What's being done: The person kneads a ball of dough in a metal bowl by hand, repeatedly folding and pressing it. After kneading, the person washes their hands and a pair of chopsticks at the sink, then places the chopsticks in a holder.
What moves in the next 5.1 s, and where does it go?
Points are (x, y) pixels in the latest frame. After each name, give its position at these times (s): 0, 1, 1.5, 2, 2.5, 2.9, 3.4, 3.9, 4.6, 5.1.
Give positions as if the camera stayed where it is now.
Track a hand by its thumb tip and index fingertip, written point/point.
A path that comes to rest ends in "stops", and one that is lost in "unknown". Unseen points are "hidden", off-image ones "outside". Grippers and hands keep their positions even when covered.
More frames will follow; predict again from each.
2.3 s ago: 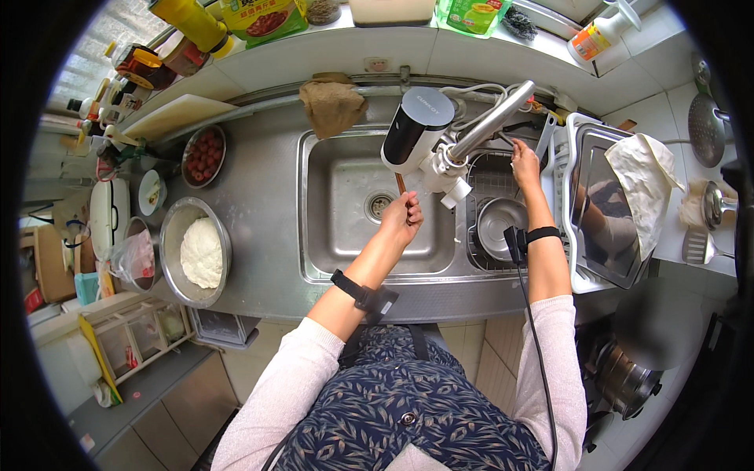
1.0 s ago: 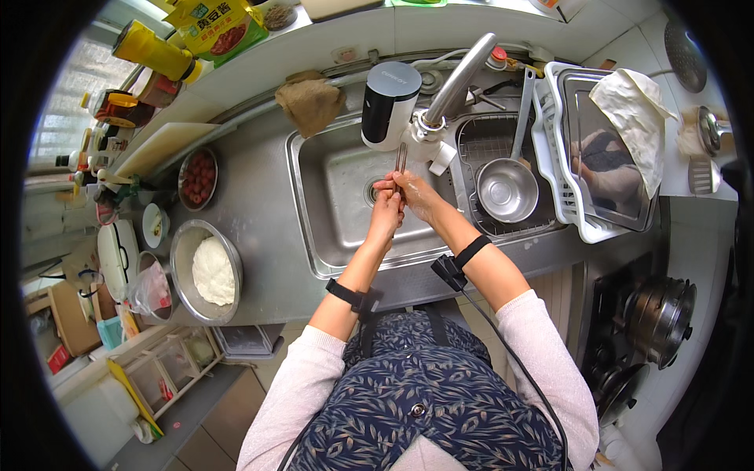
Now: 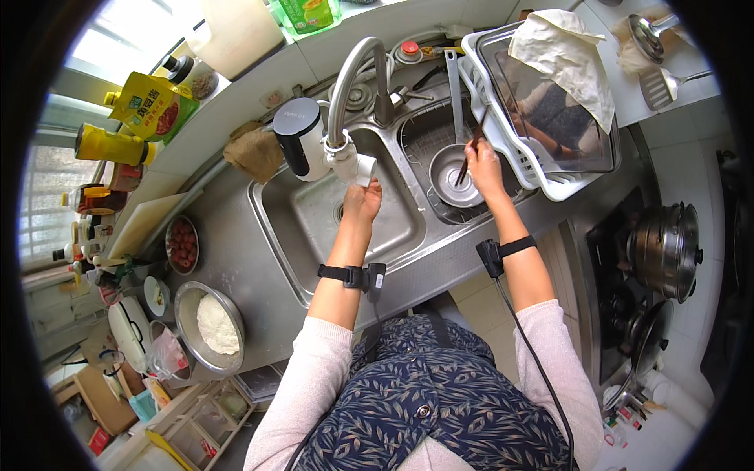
left hand: (361, 175)/(365, 166) (365, 182)/(365, 176) (346, 180)/(358, 175) (342, 190)/(346, 186) (352, 196)/(355, 203) (366, 204)/(356, 201) (357, 192)/(365, 187) (356, 182)/(365, 176) (359, 197)/(358, 191) (361, 202)/(361, 194)
right hand: (468, 148)/(471, 145) (350, 193)/(349, 185) (368, 178)/(355, 181) (370, 184)/(362, 181) (407, 139)/(404, 131) (418, 112)/(425, 100) (363, 170)/(352, 167) (367, 148)/(343, 154) (358, 163)/(345, 172) (363, 163)/(343, 176)

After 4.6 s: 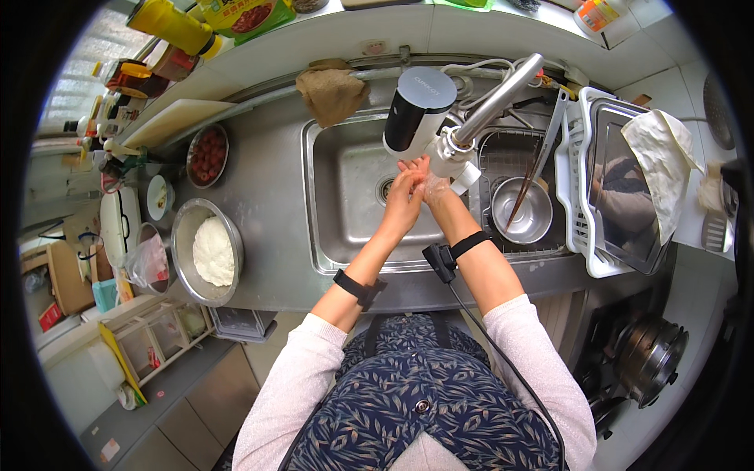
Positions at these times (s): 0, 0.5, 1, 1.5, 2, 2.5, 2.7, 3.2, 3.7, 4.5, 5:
left hand: (424, 189)/(425, 181) (425, 195)/(429, 188) (423, 200)/(423, 193) (427, 194)/(429, 190) (425, 197)/(426, 188) (422, 184)/(422, 172) (429, 189)/(425, 171) (411, 159)/(426, 159) (418, 161)/(430, 159) (415, 166)/(418, 172) (402, 168)/(407, 178)
right hand: (428, 150)/(410, 151) (436, 153)/(409, 156) (440, 148)/(412, 147) (443, 146)/(421, 147) (429, 145)/(408, 155) (420, 147)/(411, 158) (419, 150)/(413, 162) (410, 155)/(405, 152) (432, 144)/(414, 144) (406, 188)/(402, 176) (408, 201)/(399, 182)

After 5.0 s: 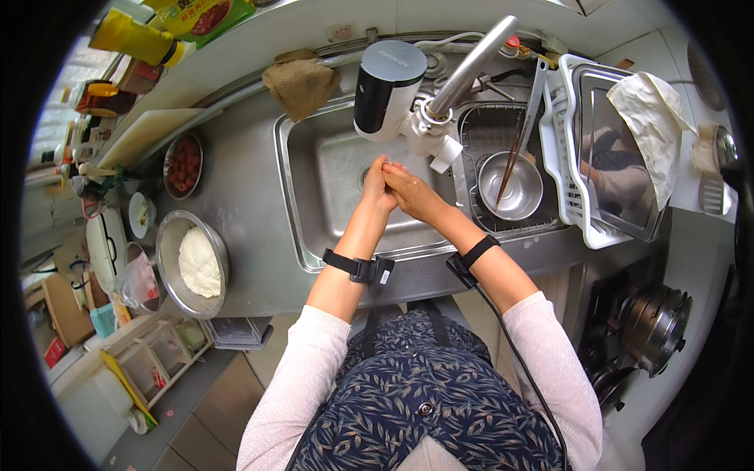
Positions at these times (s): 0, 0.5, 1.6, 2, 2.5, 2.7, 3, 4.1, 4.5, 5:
left hand: (380, 154)/(387, 163) (389, 162)/(398, 157) (377, 167)/(396, 163) (381, 163)/(386, 162) (380, 156)/(393, 160) (383, 155)/(403, 159) (410, 161)/(405, 159) (392, 157)/(404, 155) (401, 166)/(411, 162) (365, 152)/(401, 140)
right hand: (390, 187)/(378, 168) (398, 161)/(391, 162) (411, 156)/(398, 160) (404, 166)/(402, 168) (395, 178)/(391, 165) (396, 169)/(391, 158) (390, 174)/(382, 158) (385, 177)/(381, 147) (398, 164)/(393, 146) (392, 141)/(380, 140)

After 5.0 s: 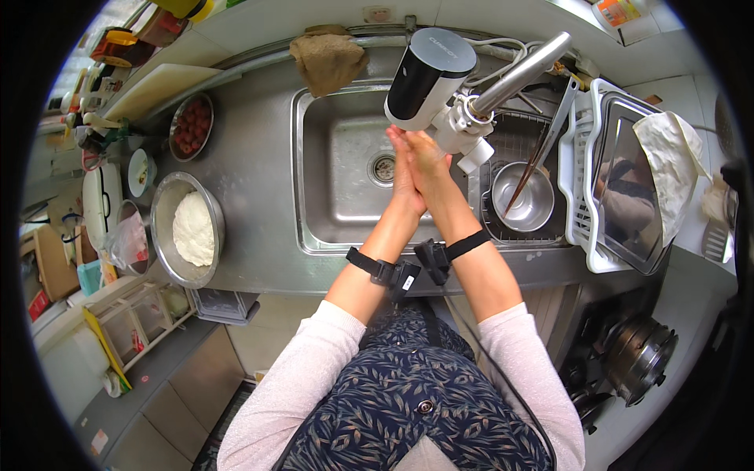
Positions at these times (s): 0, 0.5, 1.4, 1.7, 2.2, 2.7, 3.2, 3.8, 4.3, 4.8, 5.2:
glass lid with black knob: (586, 415) (586, 415) (586, 415) (586, 415) (586, 415) (586, 415) (586, 415) (586, 415) (586, 415) (587, 411) (590, 433)
left hand: (386, 139)/(423, 133) (404, 143)/(439, 152) (425, 148)/(421, 138) (435, 167)/(434, 160) (429, 168)/(425, 159) (412, 198)/(419, 173) (410, 200)/(406, 190) (501, 294)/(521, 289) (554, 400)/(574, 404) (565, 426)/(580, 427) (559, 443)/(576, 447)
right hand: (413, 133)/(400, 129) (407, 144)/(407, 141) (399, 165)/(408, 149) (415, 148)/(415, 153) (415, 170)/(400, 166) (462, 161)/(441, 155) (439, 213)/(430, 193) (515, 309)/(527, 300) (586, 410)/(589, 409) (593, 415)/(598, 416) (591, 438)/(597, 438)

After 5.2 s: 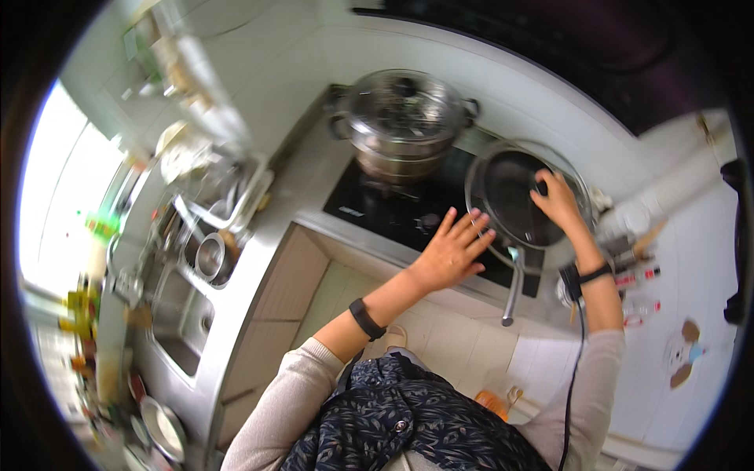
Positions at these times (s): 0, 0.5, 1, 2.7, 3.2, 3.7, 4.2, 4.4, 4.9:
pair of brown wooden chopsticks: (206, 250) (206, 250) (206, 250) (206, 250) (202, 243) (177, 315) (177, 313) (175, 309) (187, 310)
glass lid with black knob: (530, 194) (276, 361) (184, 438) (161, 427) stops
left hand: (477, 267)/(491, 233) (270, 418)/(242, 395) outside (173, 344)/(182, 340) (172, 306)/(178, 301) (164, 306)/(167, 303) (161, 302)/(164, 299) (171, 300)/(173, 297) (186, 303)/(189, 303)
right hand: (535, 193)/(540, 180) (276, 358)/(263, 346) (177, 436)/(167, 433) (211, 291)/(213, 285) (210, 250)/(213, 249) (181, 317)/(187, 325) (177, 313)/(179, 318) (177, 311)/(180, 317) (192, 308)/(198, 317)

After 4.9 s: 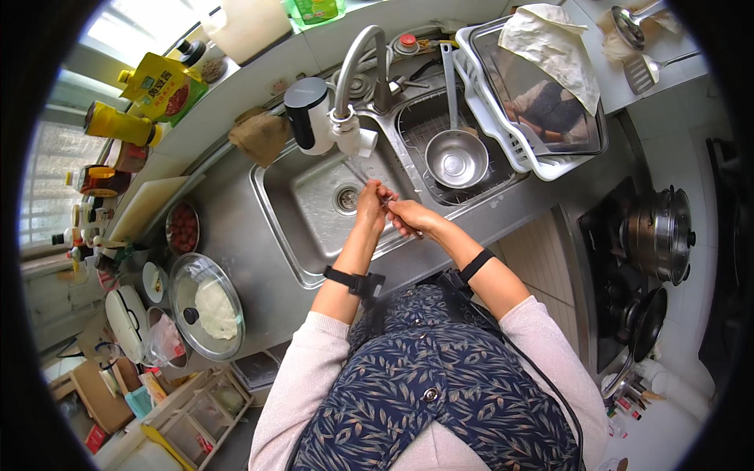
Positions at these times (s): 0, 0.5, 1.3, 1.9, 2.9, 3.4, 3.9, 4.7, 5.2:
pair of brown wooden chopsticks: (382, 198) (384, 205) (385, 179) (393, 179) (354, 204) (341, 208) (344, 202) (340, 206) (337, 211)
long-handled steel ladle: (456, 159) (463, 156) (422, 158) (428, 157) (456, 155) stops
grey scouring pad: hidden hidden (455, 149) (449, 142) (370, 185) (348, 183) stops
left hand: (372, 179)/(379, 184) (387, 184)/(389, 187) (394, 181)/(390, 185) (399, 180)/(393, 185) (361, 197)/(365, 194) (344, 205)/(347, 209) (348, 201)/(348, 205) (343, 203)/(340, 203) (340, 208)/(335, 212)
right hand: (390, 199)/(391, 215) (478, 169)/(498, 164) (467, 174)/(465, 182) (449, 157)/(445, 149) (382, 170)/(374, 169) (356, 182)/(360, 185) (364, 178)/(359, 186) (352, 177)/(348, 187) (354, 172)/(353, 184)

